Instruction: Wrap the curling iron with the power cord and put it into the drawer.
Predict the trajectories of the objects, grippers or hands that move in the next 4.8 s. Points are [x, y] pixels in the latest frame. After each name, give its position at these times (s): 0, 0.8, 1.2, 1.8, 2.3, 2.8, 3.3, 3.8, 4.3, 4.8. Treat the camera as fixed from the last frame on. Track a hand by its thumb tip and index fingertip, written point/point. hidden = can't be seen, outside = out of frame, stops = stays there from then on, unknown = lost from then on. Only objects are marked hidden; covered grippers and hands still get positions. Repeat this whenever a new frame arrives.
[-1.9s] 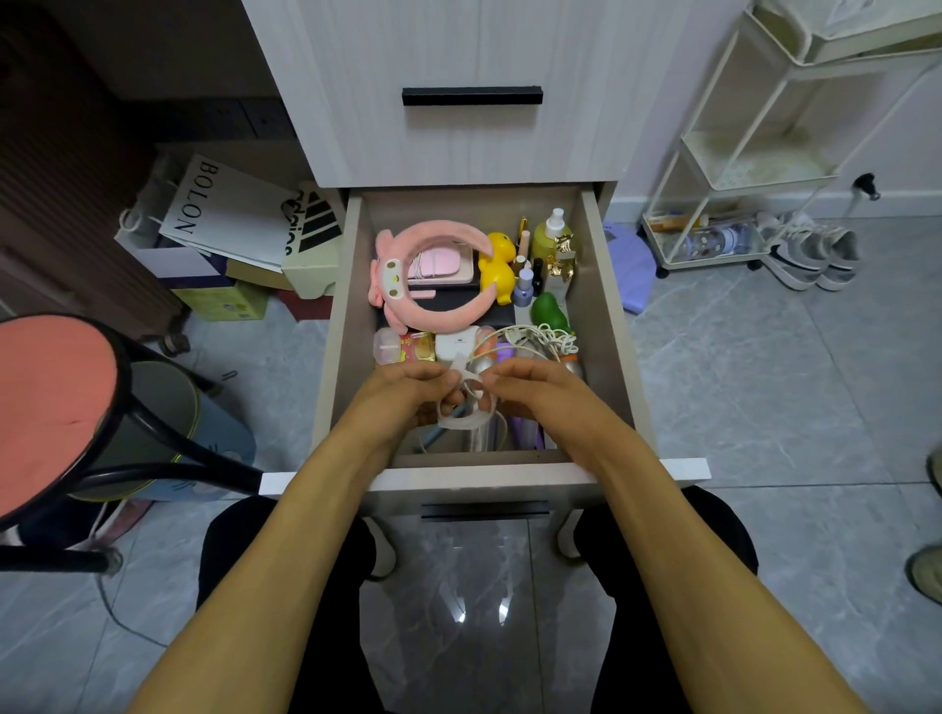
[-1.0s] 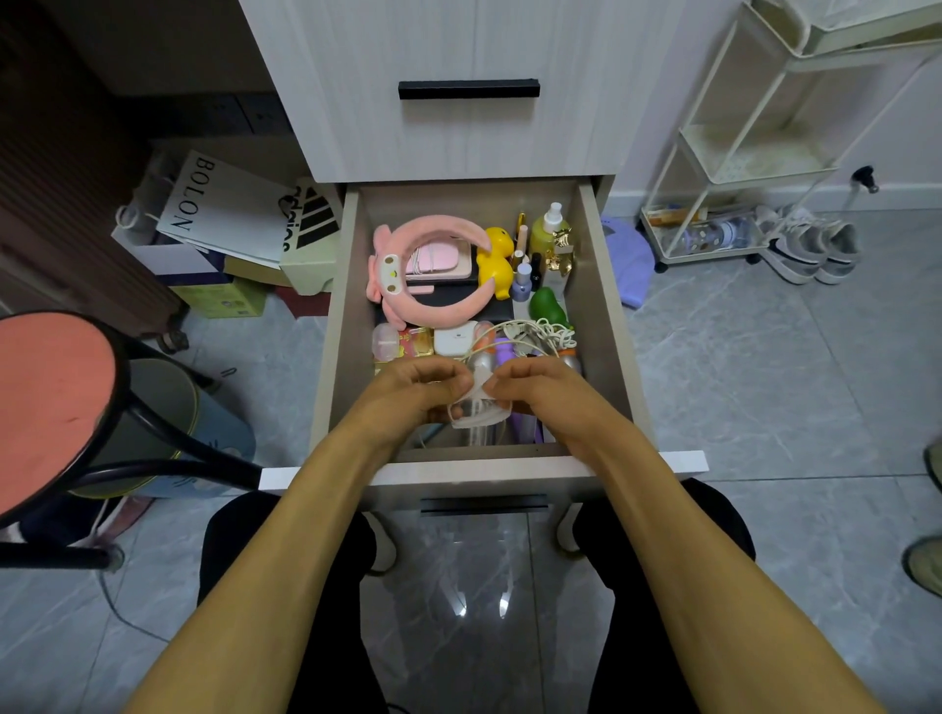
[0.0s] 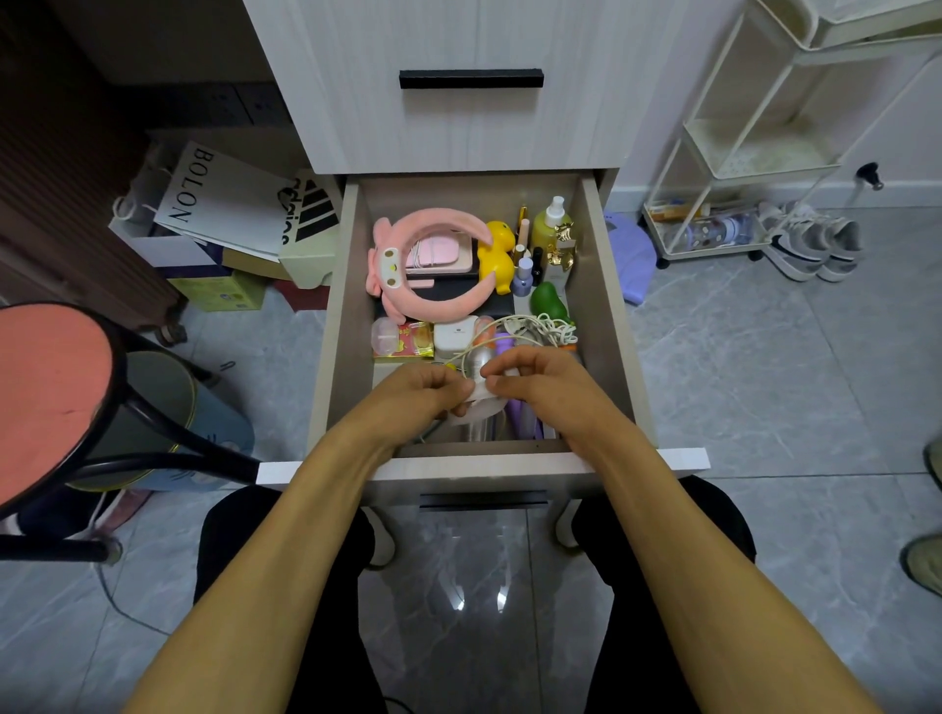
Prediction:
translucent coiled plastic strap: [478, 397] [468, 378] [466, 376] [472, 388] [479, 388] [485, 388] [527, 382] [545, 409] stops
left hand: [467, 383]/[474, 404] [456, 369]/[472, 368] [462, 373]/[467, 364] [456, 379]/[481, 363] [465, 375]/[479, 366] [476, 391]/[466, 379] [523, 376]/[516, 370] [535, 369]/[536, 373] [470, 384]/[460, 397] [424, 393]/[428, 372]
right hand: [485, 383]/[480, 374] [487, 375]/[482, 357] [480, 376]/[473, 368] [482, 366]/[471, 357] [479, 374]/[479, 368] [490, 373]/[490, 362] [588, 374]/[573, 363] [606, 415]/[591, 402] [555, 367]/[539, 357] [481, 388]/[449, 380]

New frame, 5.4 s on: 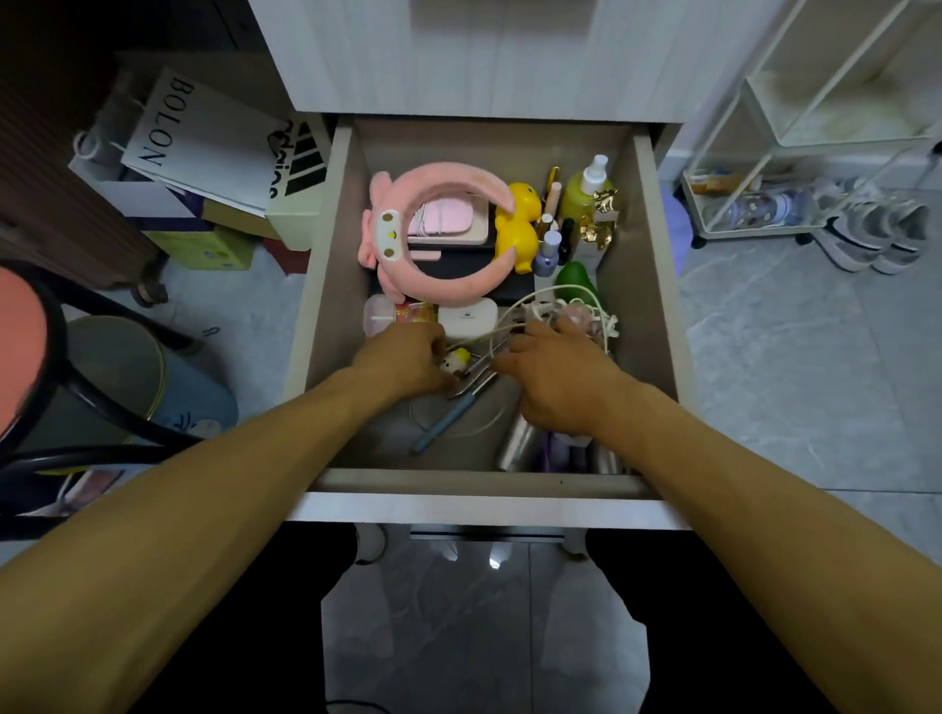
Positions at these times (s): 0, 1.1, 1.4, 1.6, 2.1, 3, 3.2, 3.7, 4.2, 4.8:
small white and yellow figurine: [458, 359] [484, 327] [539, 273] [542, 271] [544, 277] [546, 288] stops
pink plush character headband: [434, 233] [434, 233] [434, 233] [434, 233] [435, 236] [451, 310] [420, 294] [368, 295] [363, 307] [376, 318]
silver bottle with orange cap: [530, 420] [500, 408] [500, 408] [500, 408] [500, 408] [500, 408] [500, 408] [529, 369] [533, 361] [551, 354]
blue pen with bunny topper: [447, 417] [447, 417] [447, 417] [447, 417] [447, 417] [447, 417] [447, 417] [429, 438] [447, 438] [475, 445]
metal nippers: [473, 381] [473, 381] [473, 381] [473, 381] [473, 381] hidden hidden hidden [451, 367] [485, 374]
thin cream cable: [528, 314] [455, 389] [455, 389] [455, 389] [455, 389] [455, 389] [455, 389] [560, 332] [553, 328] [571, 328]
left hand: [461, 382]/[445, 359] [475, 355]/[492, 304] [498, 291]/[490, 283] [498, 277]/[488, 289] [465, 308]/[467, 286] [381, 308]/[384, 263] [365, 305]/[356, 302] [323, 279]/[322, 261] [323, 289]/[321, 269] [336, 297]/[329, 266]
right hand: [518, 393]/[495, 367] [503, 326]/[495, 321] [542, 271]/[561, 288] [542, 268]/[561, 261] [550, 264]/[558, 251] [505, 343]/[510, 358] [468, 342]/[468, 364] [437, 432]/[392, 378] [439, 454]/[438, 408] [485, 447]/[473, 418]

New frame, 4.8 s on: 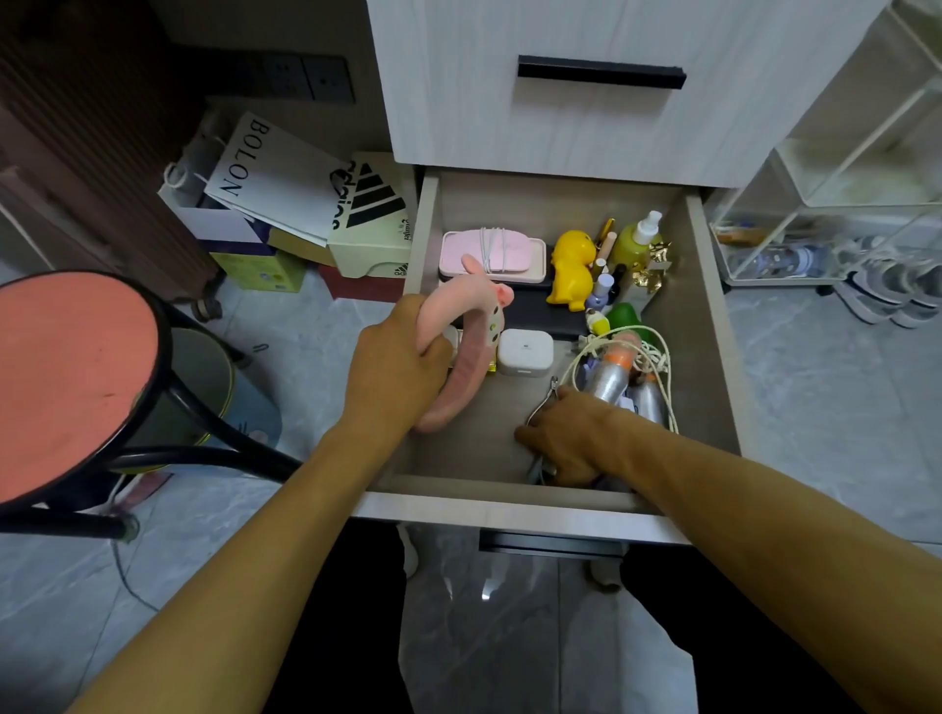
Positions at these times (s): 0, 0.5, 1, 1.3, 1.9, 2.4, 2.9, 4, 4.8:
pink plush character headband: [462, 343] [492, 379] [481, 410] [477, 418] [506, 431] [505, 429] [504, 428] [528, 443] [528, 443]
silver bottle with orange cap: [605, 386] [643, 374] [630, 360] [631, 358] [637, 360] [641, 362] [629, 347] [617, 410] [617, 410]
blue pen with bunny topper: [537, 465] [556, 466] [577, 467] [577, 467] [577, 467] [577, 467] [577, 467] [573, 400] [527, 420]
metal nippers: [545, 400] [544, 407] hidden hidden hidden hidden hidden [516, 398] [497, 391]
thin cream cable: [624, 362] [634, 358] [630, 365] [630, 365] [630, 365] [630, 365] [649, 345] [671, 373] [671, 373]
slim dark cosmetic tool: hidden hidden hidden hidden hidden hidden hidden [552, 332] [515, 366]
left hand: [435, 323]/[427, 296] [468, 339]/[464, 335] [478, 356]/[467, 359] [473, 371]/[462, 347] [482, 465]/[471, 412] [473, 480]/[463, 478] [469, 476]/[458, 468] [538, 406]/[546, 396] [481, 383]/[486, 385]
right hand: [546, 468]/[532, 441] [539, 435]/[566, 444] [543, 409]/[534, 401] [552, 414]/[548, 409] [574, 418]/[557, 397] [567, 414]/[560, 400] [584, 408]/[574, 399] [573, 340]/[580, 356] [525, 378]/[530, 375]

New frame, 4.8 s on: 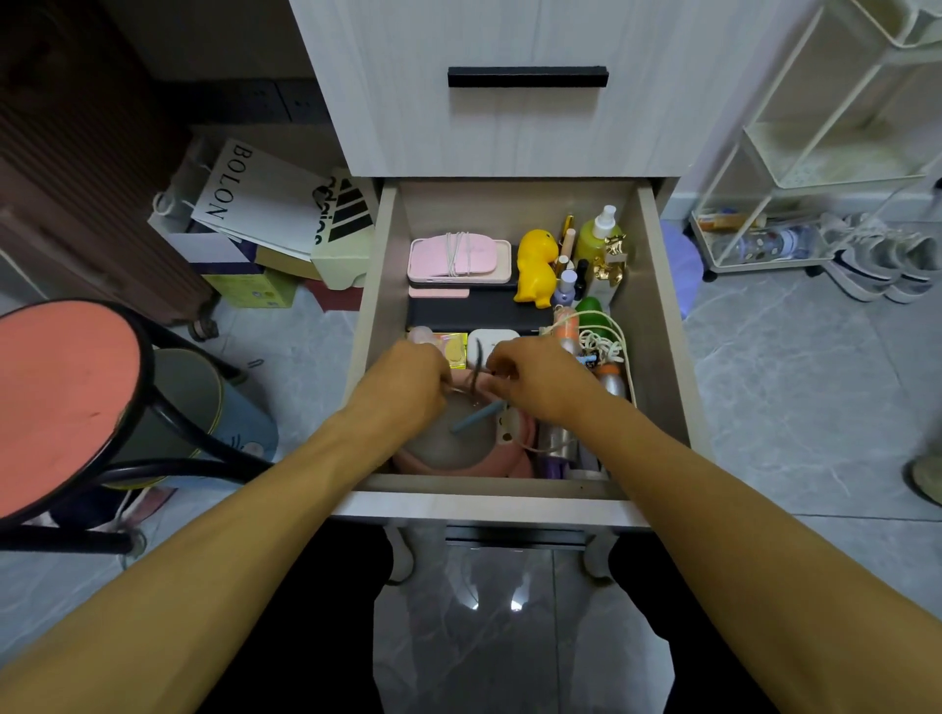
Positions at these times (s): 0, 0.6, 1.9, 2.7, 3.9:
silver bottle with orange cap: [562, 389] [562, 389] [562, 389] [562, 389] [563, 353]
blue pen with bunny topper: [483, 414] [512, 405] [492, 401] [578, 398] [674, 344]
metal nippers: [459, 389] [460, 424] [448, 427] stops
slim dark cosmetic tool: [477, 364] [524, 355] hidden hidden [509, 374]
left hand: [440, 381]/[447, 383] [441, 425]/[436, 418] [478, 386]/[486, 410] [552, 399]/[556, 415] [628, 427]/[572, 349]
right hand: [483, 374]/[491, 371] [546, 378]/[529, 366] [604, 414]/[587, 410] [597, 343]/[594, 370] [651, 344]/[660, 336]

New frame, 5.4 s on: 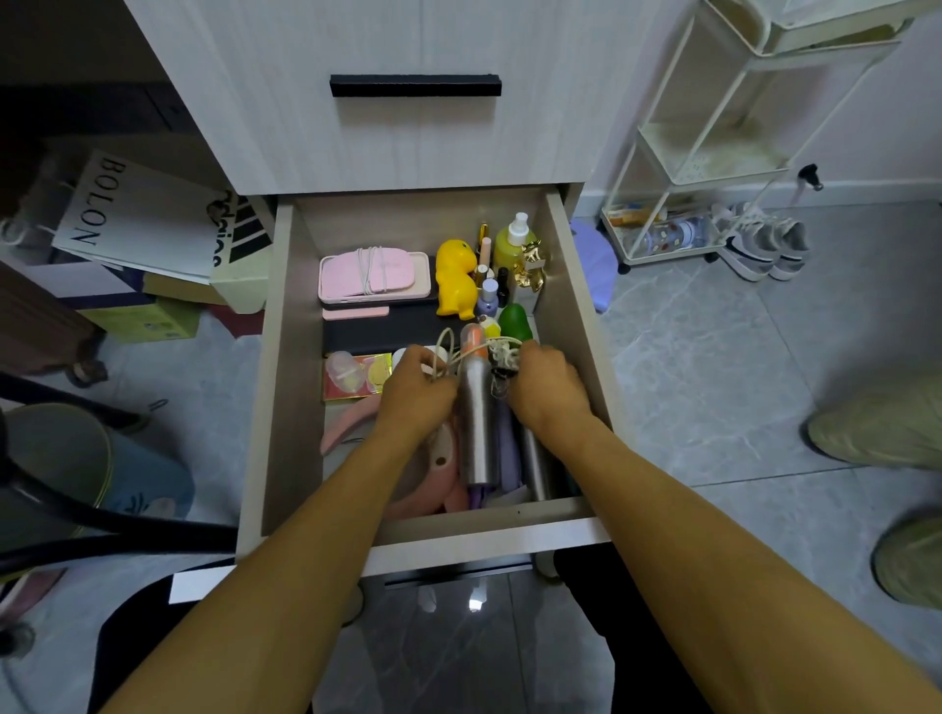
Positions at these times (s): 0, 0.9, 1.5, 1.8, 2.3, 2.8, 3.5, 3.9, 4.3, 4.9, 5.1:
silver bottle with orange cap: [475, 406] [475, 406] [492, 393] [495, 407] [470, 412] [483, 392] [484, 440] [504, 440] stops
lavender curling iron with white power cord: [506, 442] [506, 442] [520, 432] [527, 438] [516, 429] [527, 432] [532, 419] [563, 433] [466, 645] outside outside
thin cream cable: [453, 355] [450, 370] [493, 346] [493, 346] [487, 340] [537, 315] [527, 434] [514, 585] stops
left hand: [460, 378]/[447, 369] [454, 392]/[458, 395] [521, 388]/[479, 362] [523, 413]/[530, 376] [485, 369]/[487, 377] [519, 315]/[498, 333] [496, 371]/[478, 338] [594, 348]/[595, 300] [491, 425]/[475, 434] outside/[375, 697] outside
right hand: [524, 370]/[525, 360] [505, 359]/[516, 355] [541, 369]/[555, 387] [523, 365]/[544, 363] [539, 346]/[538, 324] [565, 391]/[553, 368] [631, 322]/[614, 298] [712, 261]/[710, 230] [726, 387]/[753, 368] [487, 685]/[465, 677] outside

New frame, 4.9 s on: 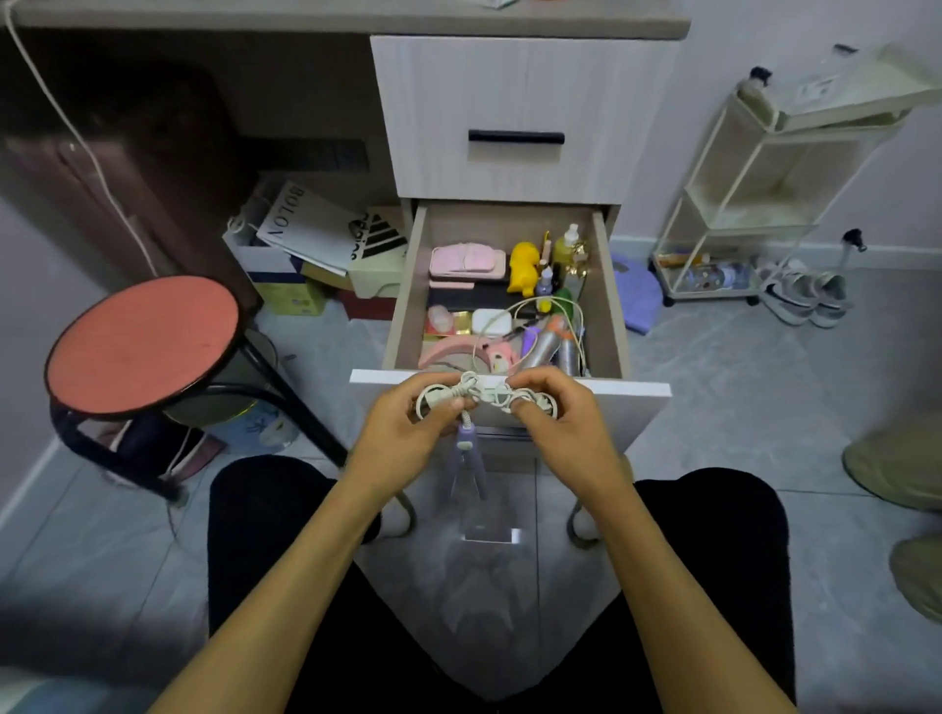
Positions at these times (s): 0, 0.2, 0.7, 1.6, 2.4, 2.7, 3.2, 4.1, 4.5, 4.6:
lavender curling iron with white power cord: [468, 456] [466, 453] [474, 438] [488, 440] [477, 466] [492, 441] [488, 467] [485, 466] [493, 466] [497, 467]
left hand: [455, 400]/[465, 381] [459, 408]/[453, 393] [472, 385]/[469, 386] [463, 405]/[475, 379] [457, 403]/[460, 383] [474, 425]/[487, 398] [481, 410]/[474, 401] [477, 417]/[480, 405] stops
right hand: [516, 399]/[506, 387] [480, 408]/[478, 401] [486, 396]/[488, 388] [496, 373]/[495, 391] [513, 375]/[502, 391] [503, 385]/[494, 398] [504, 413]/[504, 431] [512, 418]/[501, 407] [505, 421]/[495, 413] [507, 422]/[493, 413]

